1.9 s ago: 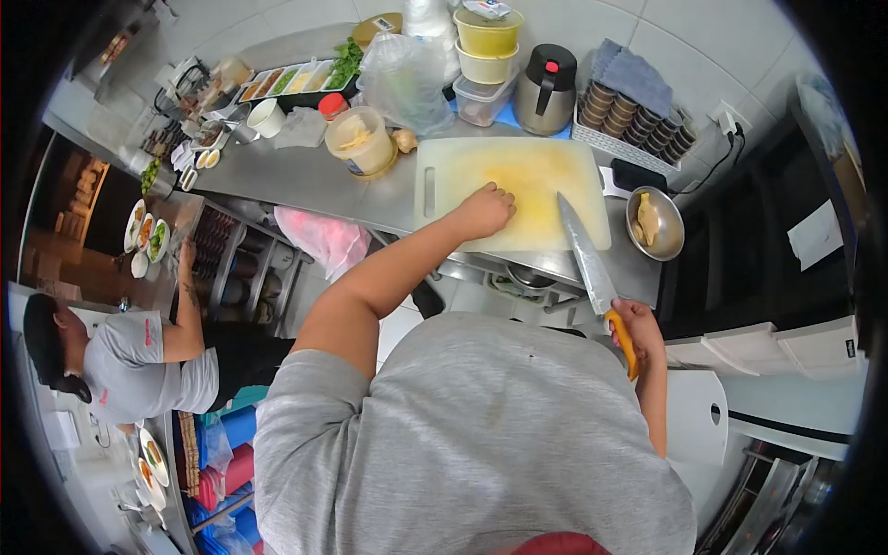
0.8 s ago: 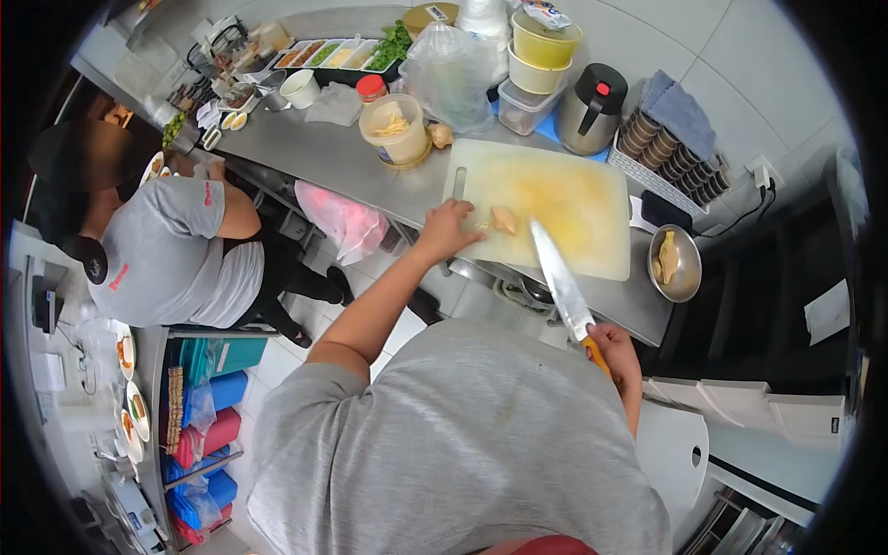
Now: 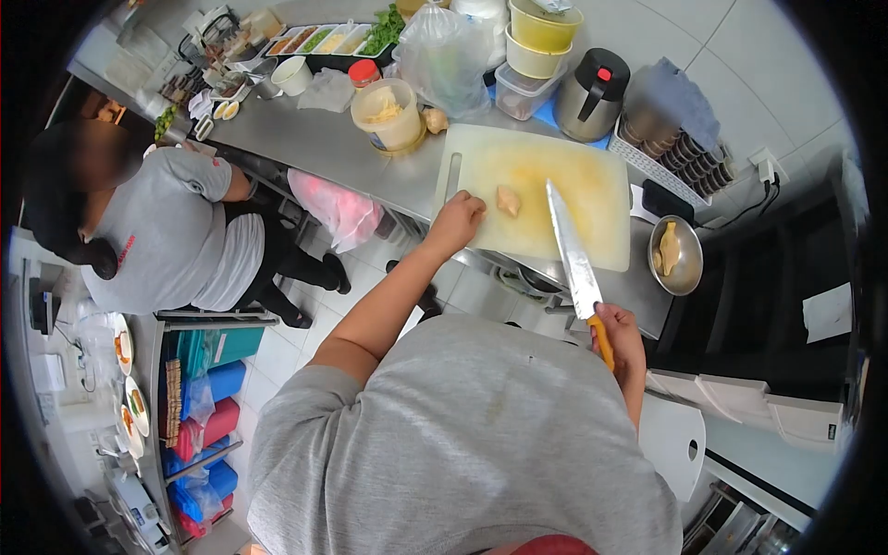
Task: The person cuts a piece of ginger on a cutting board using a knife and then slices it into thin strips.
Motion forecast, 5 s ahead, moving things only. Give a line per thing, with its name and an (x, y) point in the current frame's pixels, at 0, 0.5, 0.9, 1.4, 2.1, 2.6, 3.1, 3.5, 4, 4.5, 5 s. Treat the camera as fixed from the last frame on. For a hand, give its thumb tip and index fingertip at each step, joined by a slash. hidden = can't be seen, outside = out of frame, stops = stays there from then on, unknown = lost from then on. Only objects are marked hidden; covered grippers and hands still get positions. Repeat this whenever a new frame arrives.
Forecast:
large knife with orange handle: (581, 279) (574, 254) (565, 237) (554, 220) (555, 229) (560, 256) (560, 255) (560, 254) (561, 258) (550, 252) (546, 240)
small chunk of ginger: (508, 201) (508, 201) (508, 201) (508, 201) (510, 202) (521, 193) (509, 206) (508, 202) (519, 210) (525, 215) (526, 216)
left hand: (480, 217)/(482, 209) (479, 225)/(482, 221) (387, 97)/(383, 89) (394, 88)/(394, 86) (512, 219)/(509, 184) (508, 178)/(522, 182) (511, 227)/(512, 188) (514, 215)/(498, 191) (508, 213)/(512, 183) (525, 219)/(521, 199) (528, 221)/(528, 201)
right hand: (599, 304)/(593, 320) (590, 283)/(586, 297) (583, 262)/(580, 277) (570, 244)/(569, 258) (558, 258)/(571, 252) (561, 288)/(575, 282) (560, 285)/(573, 281) (558, 287)/(573, 280) (557, 289)/(572, 281) (551, 283)/(562, 279) (548, 271)/(553, 265)

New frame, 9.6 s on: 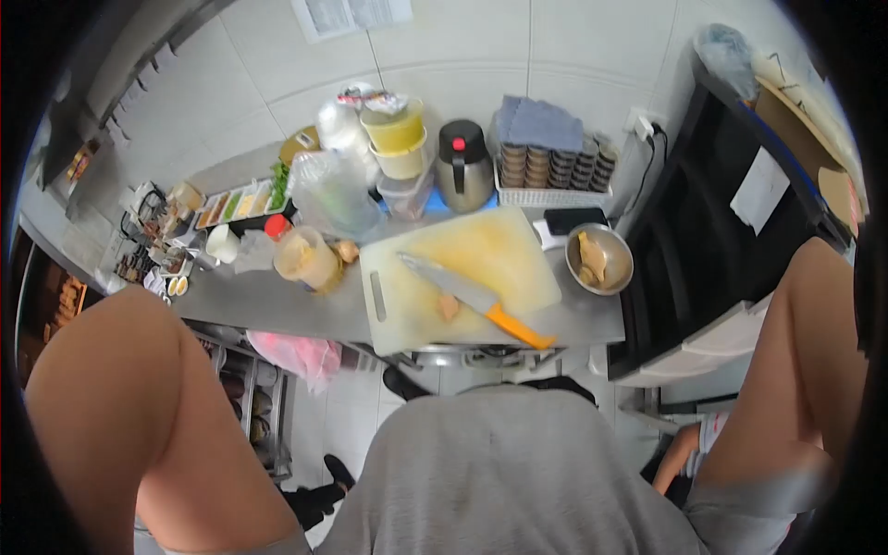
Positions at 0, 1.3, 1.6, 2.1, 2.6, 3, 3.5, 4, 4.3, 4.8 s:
small chunk of ginger: (448, 307) (447, 304) (447, 305) (447, 305) (448, 304) (448, 300) (430, 273) (437, 294) (419, 287) (412, 279)
left hand: (201, 41)/outside (451, 305)/(438, 291) (451, 305)/(439, 292) (447, 308)/(439, 292) (448, 310)/(442, 296) (451, 312)/(443, 293) (425, 277)/(430, 270) (446, 306)/(431, 285) (428, 290)/(419, 274) (403, 280)/(433, 269)

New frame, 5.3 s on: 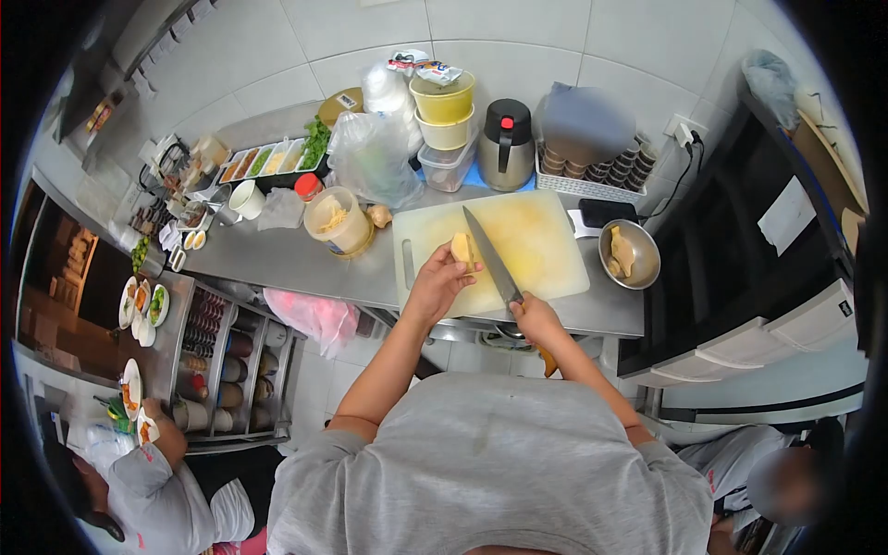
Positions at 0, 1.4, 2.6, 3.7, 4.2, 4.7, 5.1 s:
large knife with orange handle: (505, 284) (492, 274) (491, 276) (490, 275) (484, 270) stops
small chunk of ginger: (462, 250) (479, 281) stops
left hand: (464, 263)/(467, 243) (477, 280)/(476, 271) stops
right hand: (513, 303)/(519, 308) (502, 292)/(507, 294) (502, 295)/(508, 294) (502, 294)/(508, 293) (497, 291)/(500, 290) (500, 291)/(506, 291) (493, 289)/(497, 288)

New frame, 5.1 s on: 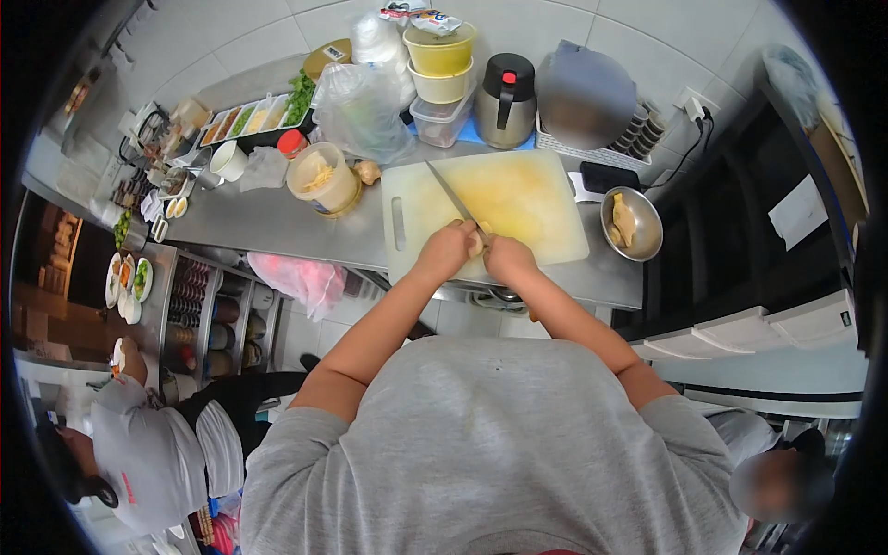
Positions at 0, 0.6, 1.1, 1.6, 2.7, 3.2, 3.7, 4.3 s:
small chunk of ginger: (476, 243) (475, 243) (475, 244) (475, 244) (474, 244) (475, 245) (396, 442) (486, 265)
left hand: (472, 242)/(471, 233) (471, 243)/(469, 232) (472, 241)/(470, 232) (471, 242)/(469, 234) (468, 244)/(468, 234) (475, 242)/(473, 231) (389, 528)/(421, 497) (481, 281)/(494, 252)

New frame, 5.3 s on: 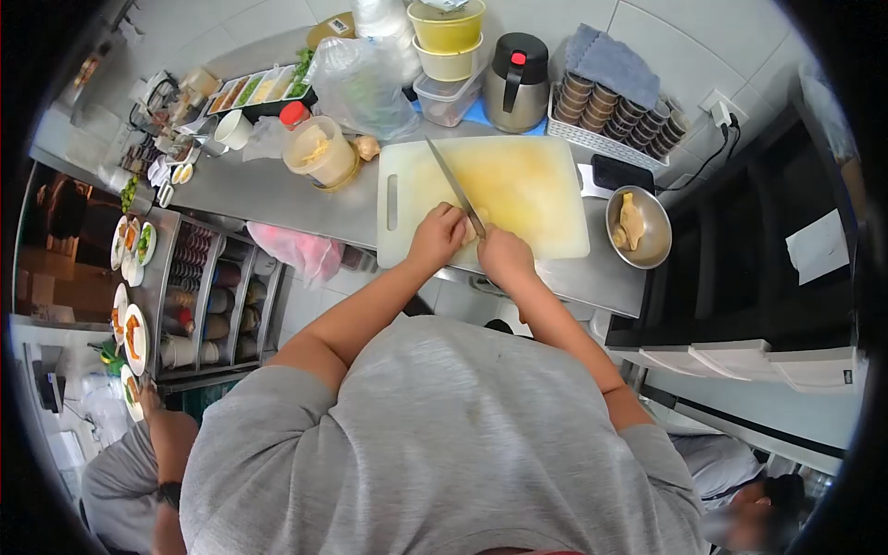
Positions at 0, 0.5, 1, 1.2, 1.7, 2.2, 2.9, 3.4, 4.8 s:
large knife with orange handle: (476, 222) (472, 219) (476, 222) (471, 218) (497, 204) (496, 202) (492, 219) (490, 215) (533, 232)
left hand: (462, 222)/(463, 217) (462, 226)/(462, 218) (463, 226)/(462, 219) (464, 227)/(463, 220) (461, 222)/(460, 217) (462, 221)/(462, 219) (468, 225)/(466, 223) (459, 228)/(461, 213) (494, 210)/(487, 199)
right hand: (485, 241)/(489, 241) (485, 240)/(490, 243) (487, 241)/(491, 240) (481, 240)/(486, 239) (499, 226)/(505, 226) (502, 224)/(505, 223) (499, 249)/(503, 248) (498, 246)/(513, 237) (533, 254)/(543, 251)

